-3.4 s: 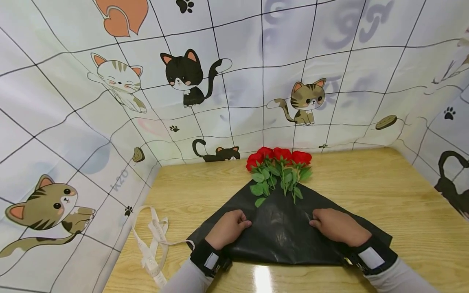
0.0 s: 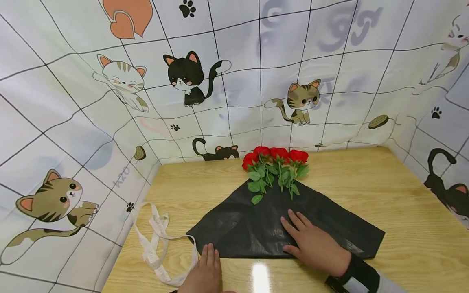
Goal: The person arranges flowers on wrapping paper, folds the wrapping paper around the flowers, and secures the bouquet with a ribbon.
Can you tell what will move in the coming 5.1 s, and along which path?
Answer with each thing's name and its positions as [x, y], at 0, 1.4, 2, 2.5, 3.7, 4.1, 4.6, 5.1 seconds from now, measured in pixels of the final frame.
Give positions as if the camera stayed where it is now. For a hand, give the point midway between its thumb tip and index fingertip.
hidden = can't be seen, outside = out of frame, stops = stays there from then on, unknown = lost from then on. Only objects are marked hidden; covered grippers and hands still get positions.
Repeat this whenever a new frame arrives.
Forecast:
black wrapping paper: [280, 224] [280, 223] [278, 221] [278, 221] [295, 209] stops
left hand: [229, 271] [246, 254] [240, 221] [235, 222] [296, 187] [285, 187] [281, 185] [303, 212]
right hand: [287, 236] [275, 228] stops

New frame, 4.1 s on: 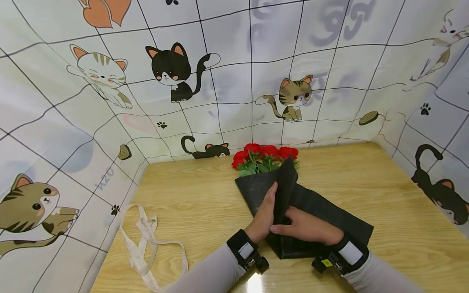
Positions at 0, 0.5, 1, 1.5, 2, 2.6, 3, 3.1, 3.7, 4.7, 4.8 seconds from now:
black wrapping paper: [287, 208] [287, 208] [288, 210] [291, 213] [295, 215] [296, 216] stops
left hand: [277, 186] [273, 184] [295, 211] [296, 225] [297, 241] [296, 250] [290, 242] [286, 243] [289, 241] [276, 231] [271, 225]
right hand: [274, 222] [286, 224] [296, 231] [313, 231] [323, 220] [316, 209] [302, 226] [302, 227] [301, 229] [285, 239] [285, 239]

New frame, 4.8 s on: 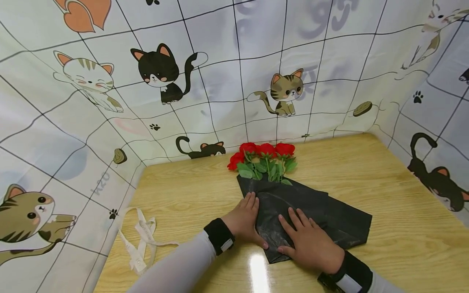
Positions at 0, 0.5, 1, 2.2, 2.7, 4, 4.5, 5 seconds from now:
left hand: [267, 221] [248, 191] [240, 175] [262, 218] [283, 238] stops

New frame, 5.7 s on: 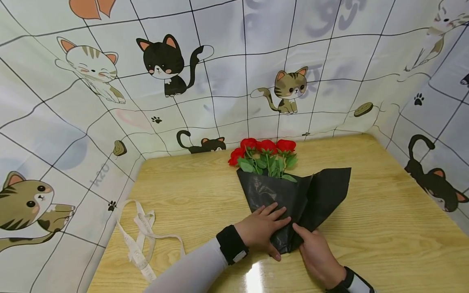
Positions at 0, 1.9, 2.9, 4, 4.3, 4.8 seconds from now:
black wrapping paper: [289, 205] [253, 208] stops
right hand: [298, 218] [245, 243] [255, 228] [271, 181] [271, 181] [272, 188]

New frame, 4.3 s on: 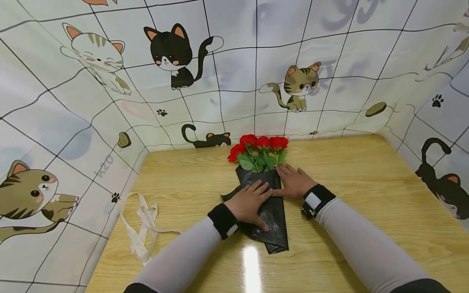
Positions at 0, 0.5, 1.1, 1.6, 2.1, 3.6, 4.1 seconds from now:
right hand: [277, 180] [277, 187] [283, 220] [287, 245] [290, 268] [267, 191] [264, 187]

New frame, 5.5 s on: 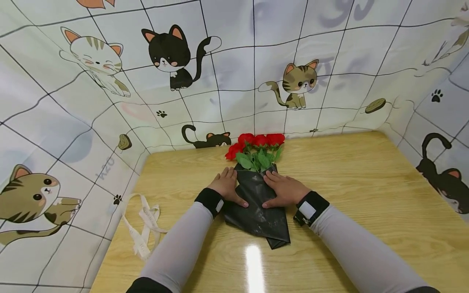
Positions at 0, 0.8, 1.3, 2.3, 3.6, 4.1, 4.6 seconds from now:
left hand: [246, 187] [266, 231] [280, 263] [270, 254] [266, 216] [265, 221] [260, 221]

